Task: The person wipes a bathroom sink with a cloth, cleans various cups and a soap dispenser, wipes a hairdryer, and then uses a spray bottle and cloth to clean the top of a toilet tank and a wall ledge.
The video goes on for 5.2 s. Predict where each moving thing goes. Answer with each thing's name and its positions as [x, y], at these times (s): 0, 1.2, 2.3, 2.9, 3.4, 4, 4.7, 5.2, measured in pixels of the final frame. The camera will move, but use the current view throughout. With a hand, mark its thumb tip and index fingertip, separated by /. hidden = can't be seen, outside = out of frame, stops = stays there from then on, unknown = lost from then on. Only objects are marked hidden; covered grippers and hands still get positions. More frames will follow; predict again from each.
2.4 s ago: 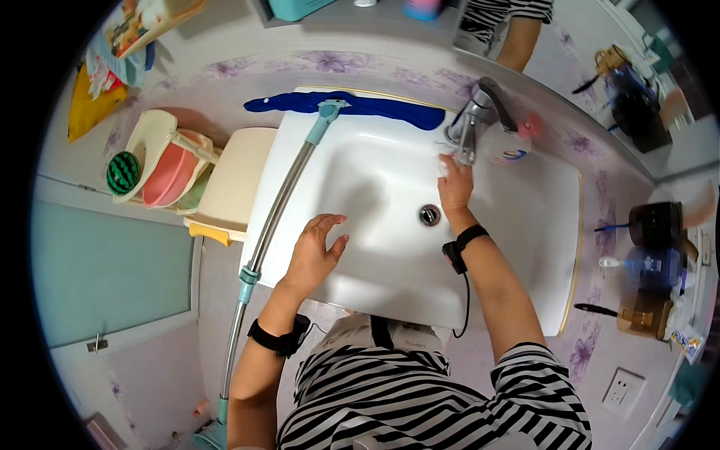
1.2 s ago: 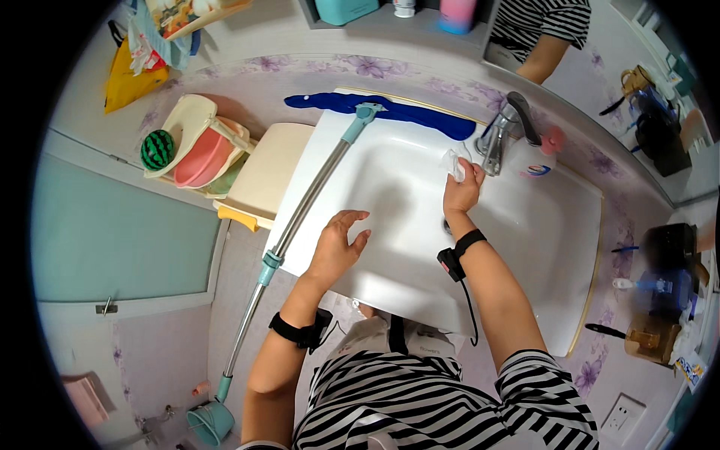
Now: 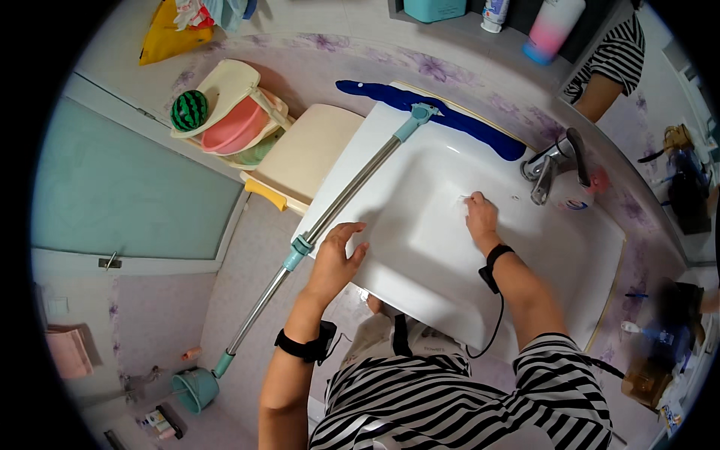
white wiping cloth: [462, 204] [436, 201] [402, 261] [470, 278] [414, 244] [486, 246] [479, 255] [474, 262]
left hand: [366, 244]/[363, 227] [348, 241]/[346, 225] [386, 234]/[388, 219] [397, 237]/[400, 221] [377, 241]/[376, 225] [413, 236]/[415, 220] [413, 241]/[418, 224] [451, 239]/[455, 226]
right hand: [470, 211]/[467, 203] [433, 204]/[429, 194] [409, 268]/[408, 261] [467, 285]/[471, 280] [418, 242]/[415, 234] [484, 256]/[485, 244] [503, 287]/[499, 286] [479, 274]/[485, 263]

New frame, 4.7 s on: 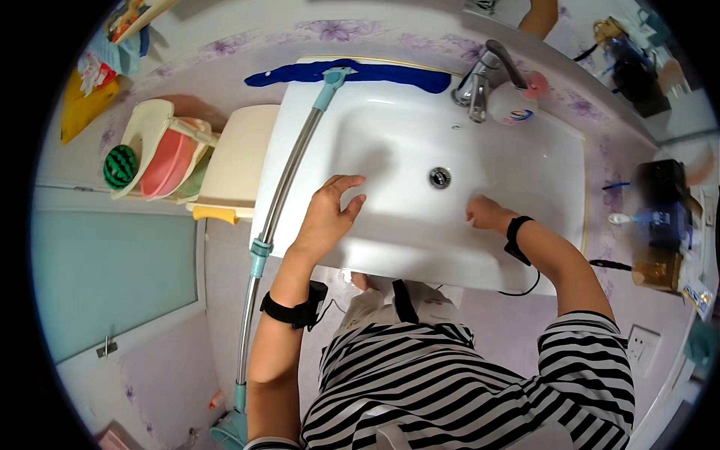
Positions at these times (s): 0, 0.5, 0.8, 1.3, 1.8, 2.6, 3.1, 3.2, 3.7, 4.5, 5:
white wiping cloth: [439, 196] [436, 204] [491, 182] [462, 160] [447, 138] [456, 138] [460, 143] [454, 145] [432, 159] [502, 170] [530, 101]
chrome faucet lever: [505, 62] [505, 62] [505, 62] [505, 62] [494, 55] [486, 65] [505, 58] stops
left hand: [362, 201]/[362, 183] [400, 186]/[401, 171] [409, 167]/[411, 153] [482, 84]/[485, 88] [493, 58]/[496, 66] [451, 120]/[465, 128] [457, 126]/[470, 129] [453, 129]/[461, 130] [432, 152]/[436, 152] [470, 180]/[459, 171] [507, 116]/[485, 74]
right hand: [474, 219]/[470, 219] [445, 214]/[447, 202] [488, 204]/[485, 195] [468, 153]/[454, 155] [459, 125]/[443, 124] [463, 139]/[469, 119] [517, 110]/[513, 74] [515, 125]/[512, 88] [475, 185]/[474, 165] [501, 171]/[495, 163] [524, 103]/[531, 95]

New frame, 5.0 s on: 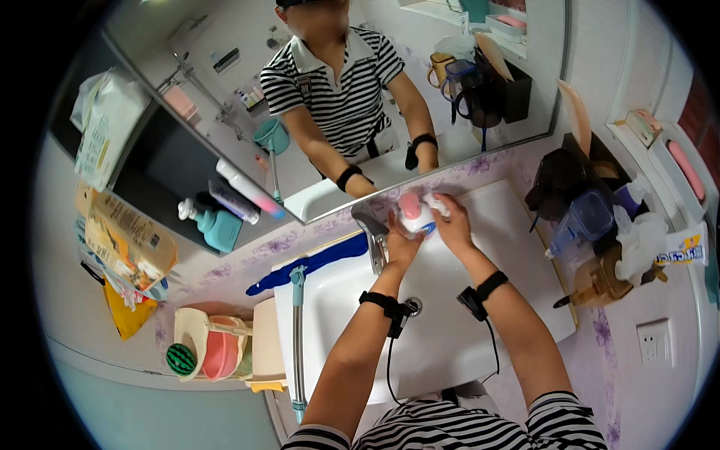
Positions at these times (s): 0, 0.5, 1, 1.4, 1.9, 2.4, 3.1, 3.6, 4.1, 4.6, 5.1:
white wiping cloth: [436, 205] [442, 231] [451, 234] [430, 280] [391, 322] [384, 300] [373, 265] [333, 315] [383, 275] [394, 310] [378, 296]
white soap dispenser with pink pump: [414, 217] [420, 214] [435, 276] [354, 292] [327, 297] [344, 313] [332, 320] [337, 304] [312, 328] [288, 314] [292, 316]
left hand: [426, 232]/[393, 209] [433, 231]/[407, 212] [445, 291]/[429, 251] [383, 289]/[359, 256] [342, 276]/[342, 269] [367, 325]/[336, 266] [387, 323]/[346, 276] [386, 314]/[354, 276] [356, 324]/[338, 281] [291, 299]/[324, 272] [286, 306]/[329, 277]
right hand: [432, 212]/[435, 198] [442, 234]/[443, 228] [447, 242]/[436, 244] [435, 284]/[426, 280] [404, 327]/[393, 314] [393, 272]/[368, 281] [380, 269]/[371, 260] [355, 324]/[341, 320] [392, 287]/[385, 275] [390, 321]/[382, 309] [390, 303]/[376, 299]

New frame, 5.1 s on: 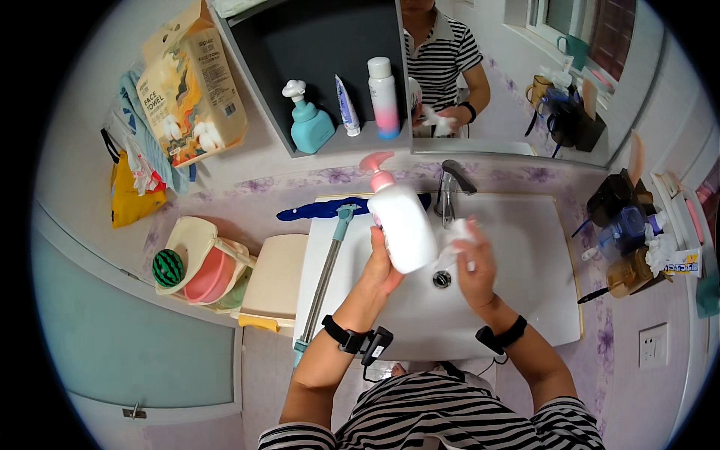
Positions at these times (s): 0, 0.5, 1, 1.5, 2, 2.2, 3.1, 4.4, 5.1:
white wiping cloth: [454, 242] [475, 221] [462, 232] [501, 287] [486, 208] [477, 201] [461, 202] [642, 328] hidden
white soap dispenser with pink pump: [402, 223] [428, 274] [438, 281] [463, 295] [487, 206] [477, 195] [467, 189] [476, 196] [476, 196]
left hand: [363, 224]/[406, 214] [420, 308]/[427, 245] [437, 318]/[436, 254] [449, 314]/[468, 276] [442, 259]/[447, 262] [437, 258]/[442, 257] [430, 262]/[434, 258] [527, 331]/[529, 325] [669, 390]/[687, 384]
right hand: [460, 253]/[455, 243] [479, 231]/[475, 215] [478, 245]/[470, 237] [494, 271]/[483, 248] [491, 191]/[494, 182] [476, 172]/[483, 166] [464, 186]/[484, 167] [639, 341]/[649, 325] unknown

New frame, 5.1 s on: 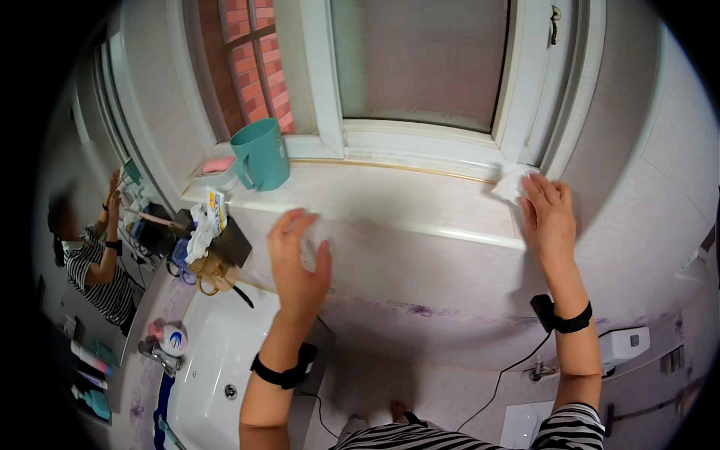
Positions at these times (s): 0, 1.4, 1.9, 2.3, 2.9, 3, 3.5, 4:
white wiping cloth: [512, 186] [287, 166] [257, 195] [538, 198] [347, 228] [356, 264] [558, 303] [563, 302]
teal plastic mug: [261, 155] [189, 127] [176, 144] [236, 155] [342, 153] [359, 155] [504, 257] [530, 319]
left hand: [321, 246]/[316, 220] [189, 143]/[198, 143] [165, 159]/[178, 169] [210, 163]/[220, 182] [307, 142]/[310, 171] [325, 149]/[328, 184] [464, 255]/[456, 293] [505, 304]/[488, 340]
right hand: [532, 206]/[527, 192] [295, 172]/[299, 171] [271, 202]/[264, 197] [529, 206]/[531, 209] [361, 238]/[359, 221] [359, 253]/[361, 237] [557, 308]/[581, 285] [561, 306]/[575, 290]

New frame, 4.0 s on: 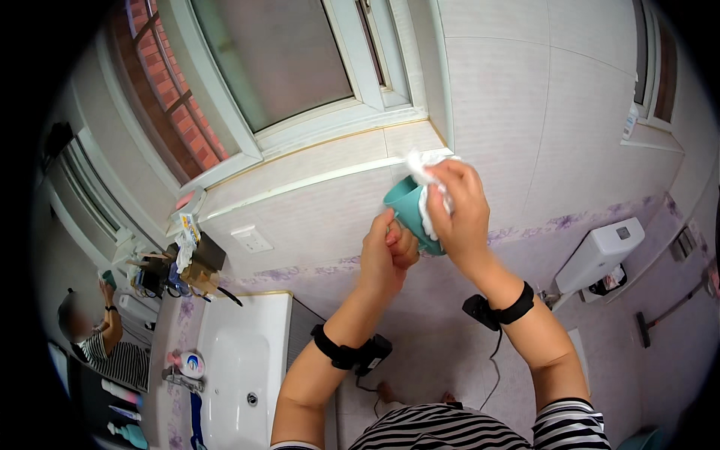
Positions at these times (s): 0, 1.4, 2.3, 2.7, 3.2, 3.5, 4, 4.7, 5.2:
white wiping cloth: [430, 183] [379, 245] [218, 233] [262, 194] [285, 201] [290, 234] [275, 271] [294, 256] [287, 271]
teal plastic mug: [412, 211] [342, 243] [255, 258] [206, 208] [212, 179] [206, 181] stops
crumpled white tissue: [183, 250] [183, 250] [183, 250] [183, 250] [183, 250] [183, 250] [187, 247] [240, 176] [249, 179]
left hand: [384, 207]/[381, 241] [307, 228]/[323, 232] [213, 231]/[220, 245] [167, 215]/[187, 216] [196, 181]/[204, 188] [200, 186]/[193, 189] [191, 259]/[183, 252] [228, 183]/[220, 173] [202, 291]/[192, 294]
right hand: [433, 189]/[433, 168] [390, 234]/[369, 234] [224, 232]/[229, 227] [247, 172]/[252, 184] [276, 185]/[278, 192] [280, 228]/[289, 230] [271, 273]/[279, 272] [287, 254]/[295, 257] [284, 266]/[292, 266]

